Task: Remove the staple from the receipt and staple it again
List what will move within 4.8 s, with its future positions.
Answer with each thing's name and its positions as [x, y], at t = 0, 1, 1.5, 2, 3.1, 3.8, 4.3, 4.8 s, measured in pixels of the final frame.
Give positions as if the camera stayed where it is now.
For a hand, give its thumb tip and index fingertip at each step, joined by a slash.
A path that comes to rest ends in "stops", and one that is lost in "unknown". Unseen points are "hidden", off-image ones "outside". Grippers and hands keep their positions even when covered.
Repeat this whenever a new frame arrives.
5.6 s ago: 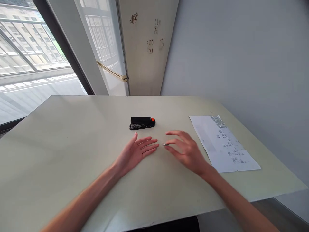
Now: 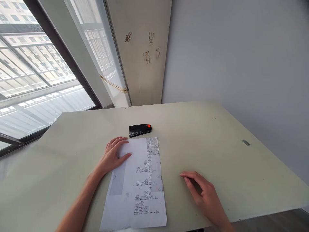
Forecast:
black stapler with orange button: [140, 130] [140, 130] [141, 129] [145, 128] [184, 167] stops
left hand: [130, 153]/[129, 144] [128, 148]/[125, 140] [139, 132]/[135, 124] [145, 131]/[141, 127] [177, 174]/[175, 160] [171, 172]/[171, 165] stops
right hand: [188, 179]/[181, 176] [188, 180]/[181, 178] [188, 181]/[181, 178] [191, 181]/[182, 178] [203, 171]/[197, 163] [204, 162]/[194, 160] stops

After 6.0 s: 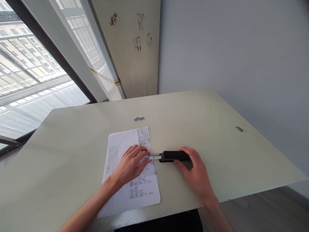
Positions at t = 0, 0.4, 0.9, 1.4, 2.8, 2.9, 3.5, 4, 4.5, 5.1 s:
black stapler with orange button: [176, 156] [175, 156] [176, 155] [174, 155] [175, 155] [175, 154] [175, 154] [173, 161] stops
white printed paper receipt: [129, 169] [127, 168] [121, 167] [120, 169] [120, 169] [120, 169] [120, 169] [120, 169] [120, 169] [123, 173]
strip of staples: [141, 119] [141, 119] [141, 119] [140, 118] [151, 155] [152, 155] [155, 155] hidden hidden hidden
left hand: [150, 159]/[151, 157] [145, 163]/[145, 149] [138, 161]/[137, 149] [142, 120]/[141, 117] [151, 155]/[153, 155] [152, 155]/[153, 155] [151, 158]/[151, 155] [162, 169]/[159, 163] [152, 157]/[150, 151] [124, 136]/[124, 138]
right hand: [177, 160]/[179, 150] [178, 160]/[179, 150] [179, 159]/[180, 149] [179, 159]/[180, 149] [178, 159]/[180, 149] [178, 159]/[180, 149] [178, 159]/[180, 149] [176, 165]/[176, 154] [176, 166]/[176, 157] [175, 167]/[176, 159]

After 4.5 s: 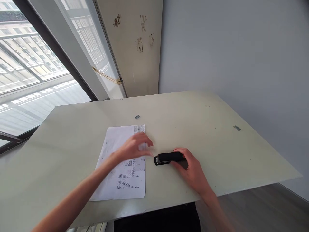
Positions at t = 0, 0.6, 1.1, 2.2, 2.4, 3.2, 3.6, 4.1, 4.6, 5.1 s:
white printed paper receipt: [121, 162] [123, 167] [129, 179] [140, 189] [137, 192] [141, 193] stops
left hand: [152, 152]/[150, 147] [125, 133]/[124, 134] [129, 137]/[130, 139] [139, 143]/[139, 138] [143, 158]/[145, 146] [160, 193]/[166, 176] [161, 193]/[165, 176] stops
right hand: [174, 161]/[174, 153] [173, 162]/[175, 155] [173, 163]/[175, 155] [175, 162]/[176, 155] [180, 154]/[177, 151] [163, 146]/[160, 146] [163, 145]/[161, 145] stops

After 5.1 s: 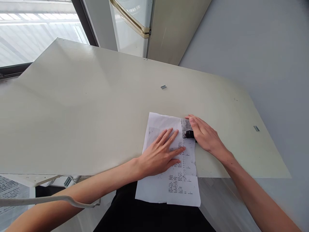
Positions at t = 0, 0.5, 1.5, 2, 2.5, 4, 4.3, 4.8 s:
black stapler with orange button: [191, 134] [189, 135] [194, 135] [194, 121] [196, 112] [191, 123] [194, 121] [195, 115]
white printed paper receipt: [169, 158] [169, 158] [156, 150] [138, 129] [135, 121] stops
left hand: [180, 161]/[187, 148] [180, 162]/[186, 149] [165, 150]/[173, 139] [146, 124]/[154, 119] [153, 111]/[153, 111] [169, 94]/[177, 102] [165, 97]/[172, 102] [176, 114]/[181, 102]
right hand: [192, 119]/[184, 119] [190, 121]/[183, 118] [194, 133]/[188, 125] [197, 124]/[195, 117] [198, 114]/[195, 109] [197, 115]/[186, 116] [200, 113]/[188, 113] [199, 114]/[196, 107]

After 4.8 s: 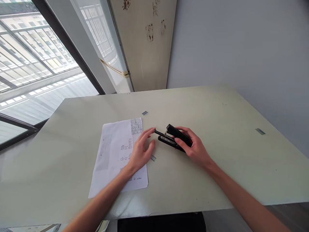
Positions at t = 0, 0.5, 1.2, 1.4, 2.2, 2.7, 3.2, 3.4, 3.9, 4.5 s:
black stapler with orange button: [176, 139] [175, 135] [150, 117] [145, 115] [140, 114] stops
left hand: [155, 142]/[158, 130] [157, 145]/[161, 138] [159, 152]/[163, 148] [160, 153]/[164, 150] [137, 147]/[138, 139] [146, 150]/[147, 140] [148, 149]/[149, 139] [145, 147]/[146, 138] [133, 141]/[135, 131] [128, 139]/[129, 132]
right hand: [177, 139]/[175, 130] [176, 138]/[177, 130] [150, 119]/[149, 113] [143, 118]/[143, 111] [154, 188]/[146, 168] [213, 141]/[215, 129] [232, 132]/[238, 125] [234, 133]/[240, 126] [192, 134]/[191, 125] [146, 119]/[146, 110]

